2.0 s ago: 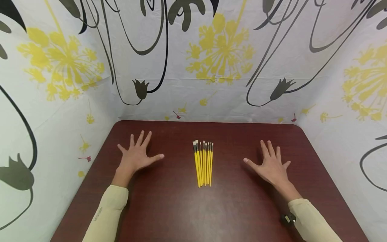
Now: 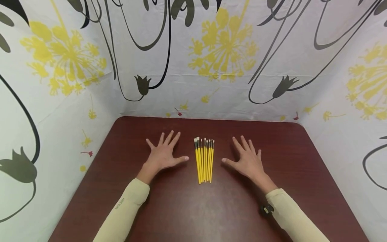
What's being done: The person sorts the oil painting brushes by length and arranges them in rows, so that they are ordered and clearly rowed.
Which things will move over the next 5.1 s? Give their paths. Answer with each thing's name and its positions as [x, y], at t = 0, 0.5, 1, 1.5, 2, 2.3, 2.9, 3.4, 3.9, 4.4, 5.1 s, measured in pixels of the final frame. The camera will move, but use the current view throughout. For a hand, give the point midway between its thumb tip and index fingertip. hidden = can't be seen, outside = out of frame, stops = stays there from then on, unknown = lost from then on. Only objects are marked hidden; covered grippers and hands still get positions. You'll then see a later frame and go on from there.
wide flat yellow paintbrush: [197, 161] [197, 161] [197, 161] [197, 161] [197, 161] [197, 161] [197, 161] [196, 162] [194, 163] [194, 162] [192, 152]
left hand: [186, 145] [195, 146] [199, 146] [198, 144] [199, 151] [198, 154] [197, 154] [196, 155] [196, 157] [196, 156] [196, 149]
right hand: [232, 149] [222, 148] [212, 149] [205, 150] [203, 153] [203, 156] [204, 157] [203, 159] [204, 163] [203, 164] [205, 157]

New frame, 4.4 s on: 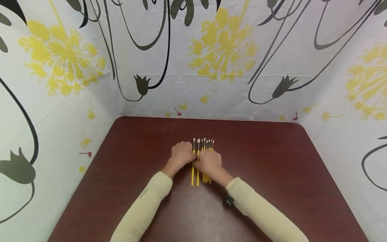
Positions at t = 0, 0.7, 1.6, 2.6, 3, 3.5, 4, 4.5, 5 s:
wide flat yellow paintbrush: [193, 162] [191, 153] [191, 140] [190, 135] stops
wide flat yellow paintbrush: [198, 162] [200, 154] [198, 141] [194, 136] stops
left hand: [195, 156] [195, 149] [195, 136] [193, 131] stops
right hand: [203, 164] [205, 158] [202, 143] [197, 137] [198, 137] [197, 137] [197, 137] [197, 137] [201, 140]

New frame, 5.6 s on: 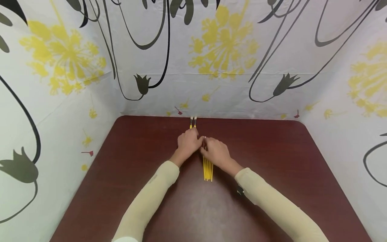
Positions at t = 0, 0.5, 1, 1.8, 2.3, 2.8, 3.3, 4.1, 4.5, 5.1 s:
thin yellow paintbrush: hidden [204, 159] [204, 159] [204, 159] [203, 160] [204, 161] [203, 160] [201, 161] [197, 165] [187, 177]
thin yellow paintbrush: hidden [213, 160] [213, 160] [213, 160] [214, 161] [214, 161] [215, 162] [214, 164] [207, 167] [198, 178]
left hand: [203, 137] [206, 149] [204, 160] [204, 163] [203, 164] [205, 165] [206, 165] [203, 166] [197, 170] [187, 183]
right hand: [206, 148] [215, 158] [217, 163] [217, 164] [218, 165] [220, 167] [220, 168] [220, 170] [213, 173] [205, 185]

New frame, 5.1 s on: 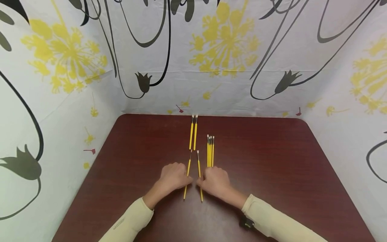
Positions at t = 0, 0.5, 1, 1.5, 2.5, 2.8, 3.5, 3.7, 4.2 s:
left hand: [188, 180] [186, 182] [185, 182] [184, 181] [187, 170] [191, 163] [205, 153] [209, 155] [210, 154]
right hand: [207, 182] [201, 184] [199, 183] [199, 183] [206, 178] [211, 174] [218, 161] stops

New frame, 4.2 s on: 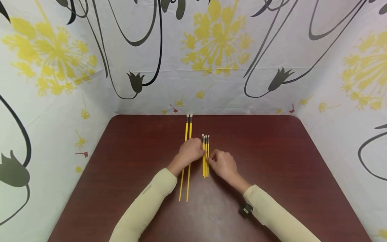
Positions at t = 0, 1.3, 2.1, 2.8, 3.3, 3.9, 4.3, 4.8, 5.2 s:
thin yellow paintbrush: [203, 157] [203, 157] [203, 158] [204, 159] [206, 159] [200, 166] [193, 172] [191, 176] [191, 176]
thin yellow paintbrush: [208, 156] [209, 156] [210, 157] [211, 158] [212, 159] [208, 164] [204, 172] [199, 177] [198, 177]
left hand: [205, 153] [205, 151] [207, 153] [209, 154] [209, 156] [201, 162] [194, 168] [193, 172] [193, 172]
right hand: [212, 159] [215, 160] [215, 162] [215, 162] [216, 162] [214, 168] [210, 177] [205, 182] [204, 182]

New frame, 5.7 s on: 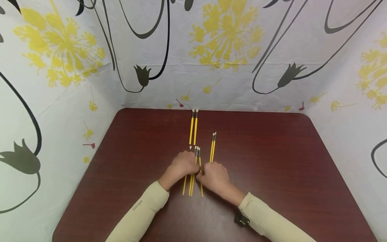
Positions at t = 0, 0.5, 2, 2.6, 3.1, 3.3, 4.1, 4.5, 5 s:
left hand: [198, 167] [197, 167] [212, 150] [215, 145] stops
right hand: [206, 177] [205, 177] [217, 156] [217, 152] [216, 152] [217, 152] [220, 155] stops

